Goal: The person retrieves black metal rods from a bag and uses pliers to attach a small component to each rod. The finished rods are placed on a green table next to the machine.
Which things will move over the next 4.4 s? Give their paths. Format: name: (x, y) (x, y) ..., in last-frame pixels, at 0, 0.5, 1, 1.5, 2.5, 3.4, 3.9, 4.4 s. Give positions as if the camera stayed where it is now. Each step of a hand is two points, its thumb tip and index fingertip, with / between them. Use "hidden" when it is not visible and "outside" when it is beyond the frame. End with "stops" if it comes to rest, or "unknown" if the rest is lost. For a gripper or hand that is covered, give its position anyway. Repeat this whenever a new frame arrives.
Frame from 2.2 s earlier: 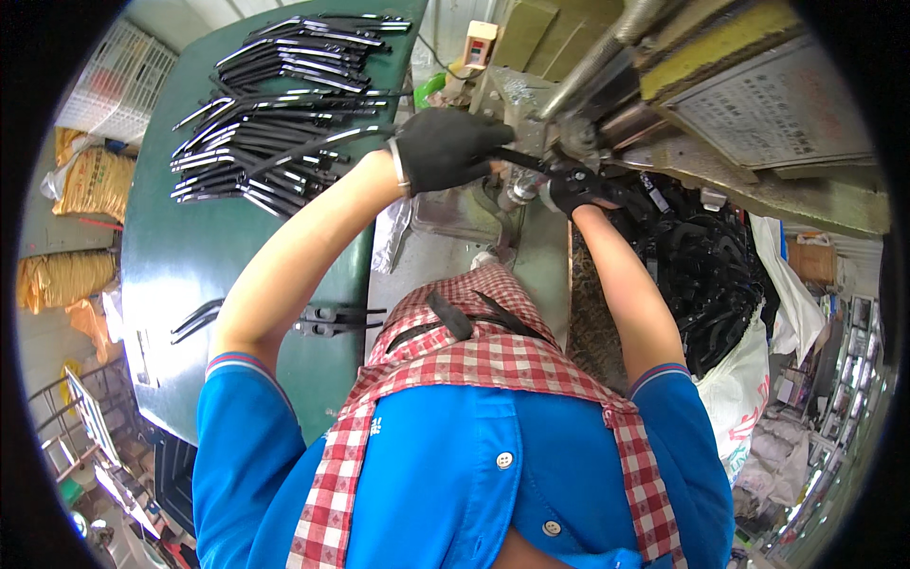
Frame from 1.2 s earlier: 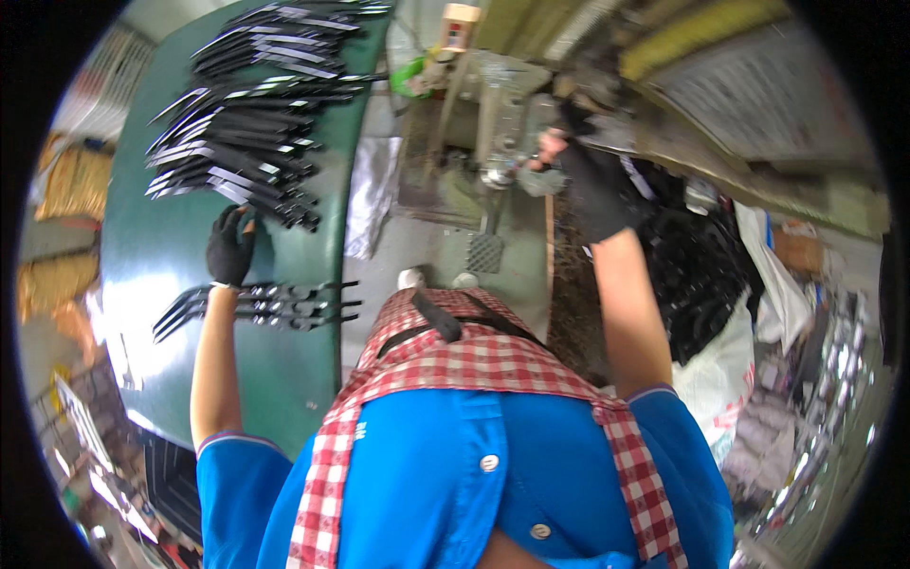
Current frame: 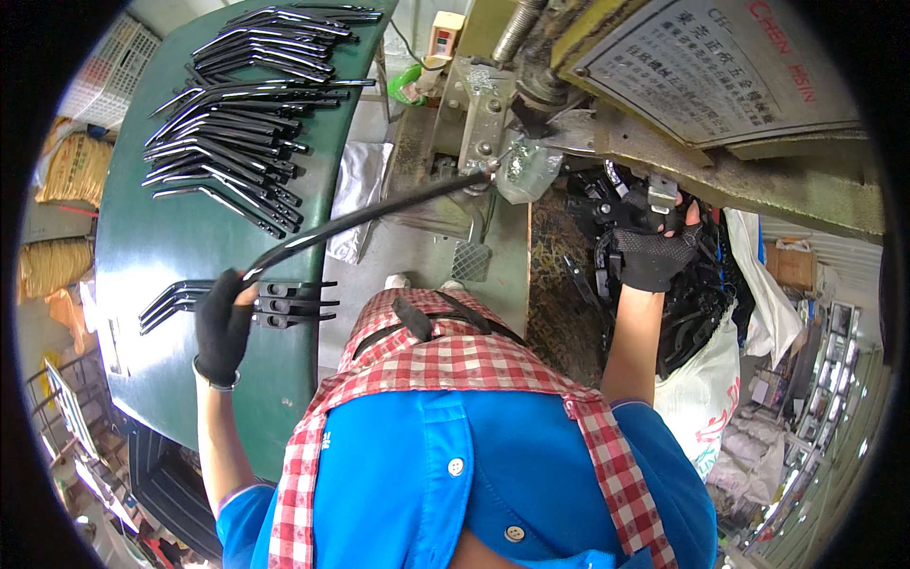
bent black metal rod: (334, 228) (390, 246) (386, 231) (386, 206) (348, 142) (343, 129) (317, 161) (211, 276)
black plastic end bracket: (647, 220) (601, 225) (579, 224) (572, 205) (556, 161) (546, 175) (542, 170) (266, 279)
left hand: (245, 288)/(239, 284) (288, 282)/(276, 298) (281, 266)/(270, 276) (289, 247)/(278, 255) (289, 156)/(281, 157) (352, 141)/(360, 125) (375, 176)/(394, 153) (225, 259)/(222, 263)
right hand: (697, 205)/(683, 215) (681, 201)/(668, 238) (657, 194)/(644, 213) (636, 173)/(626, 178) (566, 148)/(571, 161) (522, 183)/(522, 178) (518, 163)/(523, 154) (544, 154)/(543, 151)

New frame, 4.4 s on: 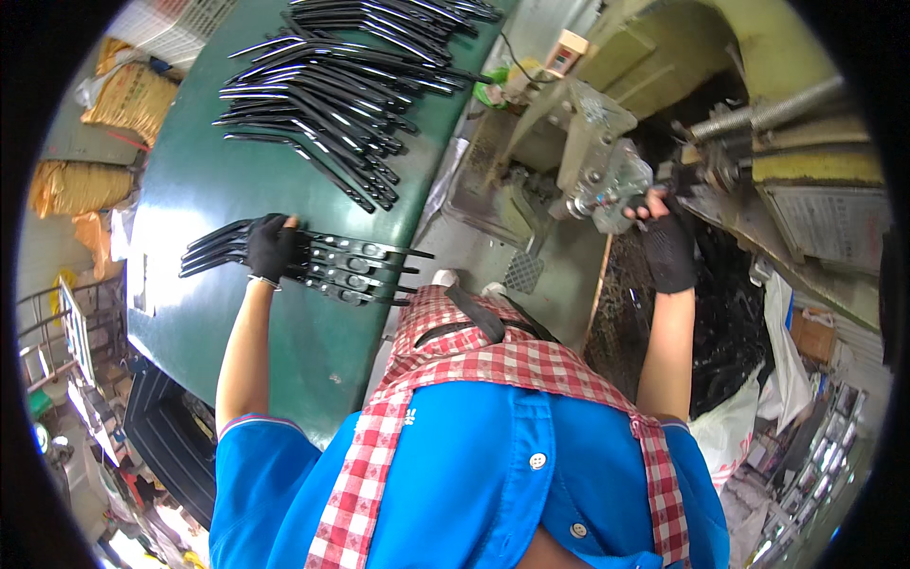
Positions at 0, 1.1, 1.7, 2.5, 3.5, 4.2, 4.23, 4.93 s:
bent black metal rod: (291, 233) (346, 230) stops
bent black metal rod: (306, 152) (308, 174) (481, 173) (472, 174) (516, 124) (521, 132) (522, 132) (496, 114)
black plastic end bracket: hidden hidden (635, 240) (614, 239) (644, 205) (646, 213) stops
left hand: (296, 218)/(291, 221) (331, 176)/(346, 164) (510, 203)/(516, 176) (523, 214)/(499, 191) (565, 164)/(554, 137) (452, 120)/(431, 113) (452, 119)/(430, 113) (511, 140)/(527, 107)
right hand: (646, 194)/(645, 192) (659, 238)/(671, 224) (639, 260)/(647, 229) (610, 263)/(628, 233) (631, 214)/(641, 201) (634, 220)/(648, 208) (635, 220)/(648, 208) (618, 221)/(641, 208)

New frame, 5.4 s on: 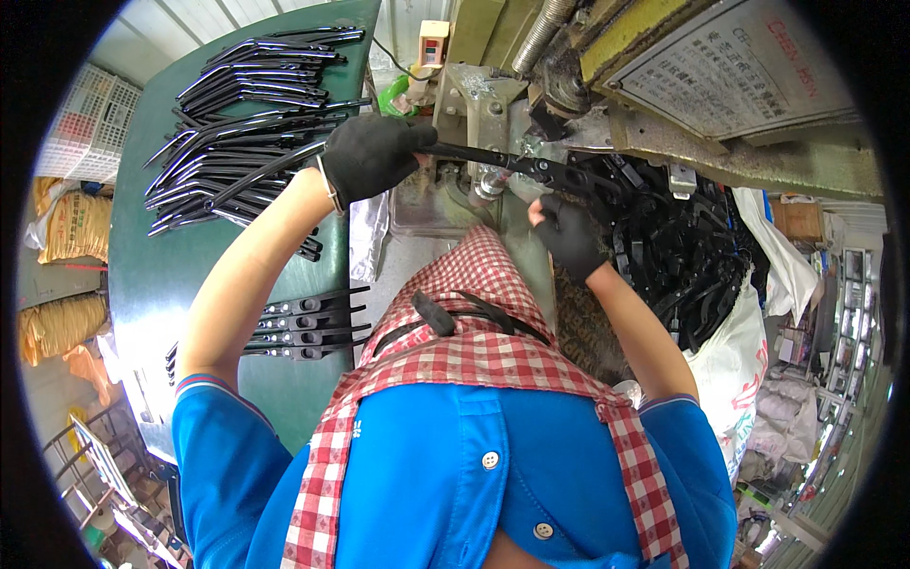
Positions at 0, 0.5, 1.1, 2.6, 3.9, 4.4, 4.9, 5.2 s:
bent black metal rod: (370, 142) (357, 154) (199, 305) (269, 295) stops
bent black metal rod: hidden hidden (239, 222) (244, 231) (253, 239) (382, 217) (376, 216) (382, 209)
black plastic end bracket: (572, 178) (571, 147) (310, 281) stops
black plastic end bracket: hidden hidden hidden hidden (631, 231) (597, 204) (566, 206) (577, 185)
left hand: (419, 158)/(426, 141) (447, 162)/(462, 139) (256, 275)/(256, 272) (267, 254)/(263, 233) (277, 241)/(285, 220) (433, 221)/(416, 210) (430, 227)/(404, 219) (449, 222)/(419, 213)
right hand: (533, 219)/(531, 213) (531, 170)/(535, 162) (525, 163)/(530, 160) (523, 181)/(517, 160) (622, 237)/(640, 231) (622, 196)/(609, 192) (571, 190)/(557, 201) (584, 175)/(553, 213)

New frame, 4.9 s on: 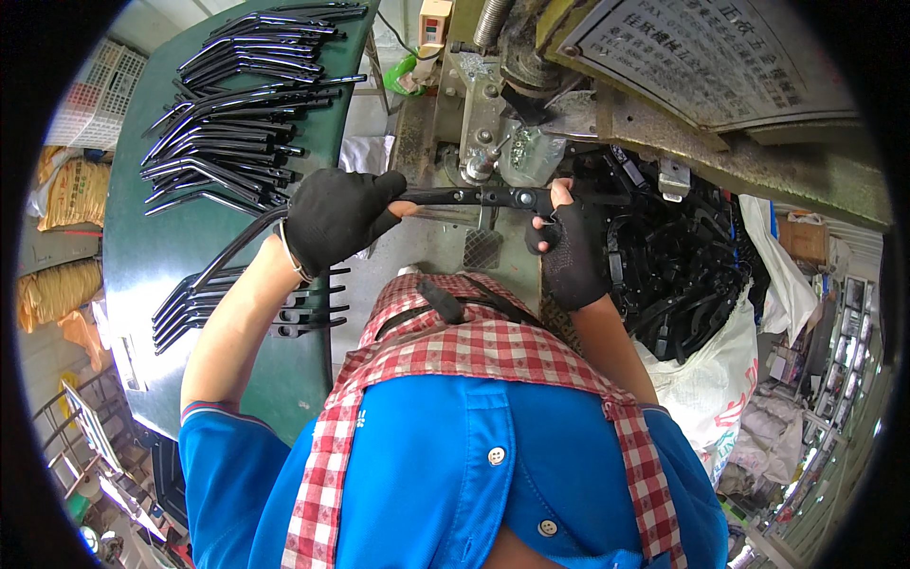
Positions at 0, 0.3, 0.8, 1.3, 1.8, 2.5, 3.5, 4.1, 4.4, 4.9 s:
bent black metal rod: (348, 198) (354, 191) (337, 207) (360, 188) (366, 154) (354, 124) (341, 121) (202, 255) (195, 263) (222, 271)
black plastic end bracket: (555, 199) (568, 178) (552, 227) (566, 224) (572, 176) (563, 158) (555, 162) (341, 231) (280, 252) (299, 262)
left hand: (407, 211)/(382, 201) (425, 208)/(396, 196) (398, 217)/(376, 203) (292, 194)/(270, 202) (291, 168)/(278, 178) (309, 124)/(289, 131) (409, 142)/(414, 119) (277, 229)/(286, 215) (254, 243)/(254, 236) (235, 203)/(225, 195)
right hand: (562, 183)/(546, 193) (576, 168)/(539, 206) (547, 246)/(560, 206) (544, 252)/(556, 231) (555, 192)/(566, 160) (562, 186)/(572, 152) (517, 168)/(525, 164) (524, 153)/(528, 146) (548, 143)/(546, 139) (525, 135)/(516, 137)

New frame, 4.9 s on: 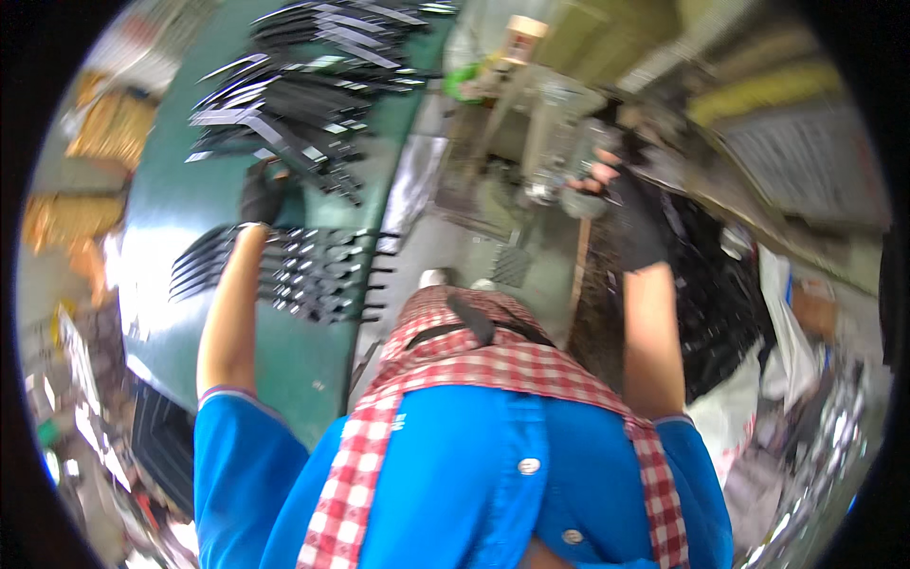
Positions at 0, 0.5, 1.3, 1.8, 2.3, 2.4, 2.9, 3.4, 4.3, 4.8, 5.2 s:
bent black metal rod: (263, 156) (224, 184) (433, 205) (529, 255) (486, 233) (468, 212) (507, 251) (514, 212) (489, 121) (449, 108) (442, 105)
black plastic end bracket: hidden hidden (682, 243) (671, 248) (648, 238) (629, 225) (623, 269) (618, 261) (635, 193) (617, 205) (623, 208)
left hand: (283, 173)/(273, 163) (227, 168)/(224, 178) (313, 230)/(304, 244) (380, 240)/(357, 264) (355, 231)/(339, 262) (347, 221)/(332, 254) (366, 244)/(351, 262) (369, 204)/(350, 208) (396, 103)/(375, 111) (470, 132)/(480, 116) (473, 138)/(479, 121)
right hand: (596, 166)/(585, 165) (649, 243)/(669, 234) (758, 253)/(754, 254) (729, 256)/(727, 268) (702, 256)/(694, 250) (684, 247)/(683, 238) (648, 265)/(650, 259) (594, 283)/(615, 265) (594, 212)/(611, 202) (597, 212)/(615, 192) (575, 220)/(576, 210)

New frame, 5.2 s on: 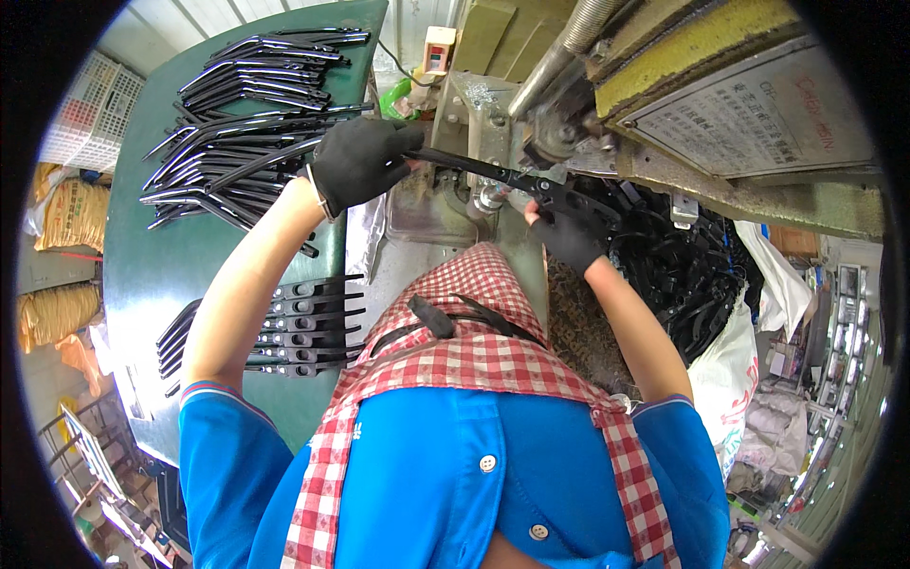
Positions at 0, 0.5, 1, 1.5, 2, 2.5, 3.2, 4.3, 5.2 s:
bent black metal rod: (370, 142) (380, 154) (178, 308) (196, 311) (297, 279) stops
bent black metal rod: hidden hidden (209, 208) (209, 208) (208, 228) (230, 214) (416, 248) (405, 197) (372, 150)
black plastic end bracket: (572, 199) (583, 165) (309, 267) (296, 287) (311, 281) stops
black plastic end bracket: hidden hidden hidden hidden hidden hidden (594, 237) (573, 193) (556, 183)
left hand: (409, 165)/(412, 146) (467, 180)/(482, 152) (269, 264)/(273, 252) (262, 260)/(255, 256) (203, 215)/(205, 224) (208, 295)/(205, 291) (302, 278)/(288, 299) (317, 222)/(304, 228) (380, 161)/(383, 133)
right hand: (530, 219)/(529, 208) (525, 178)/(534, 167) (539, 168)/(538, 166) (541, 166)/(535, 164) (598, 224)/(604, 216) (692, 239)/(702, 227) (585, 252)/(590, 218) (553, 212)/(563, 182) (529, 201)/(551, 177)

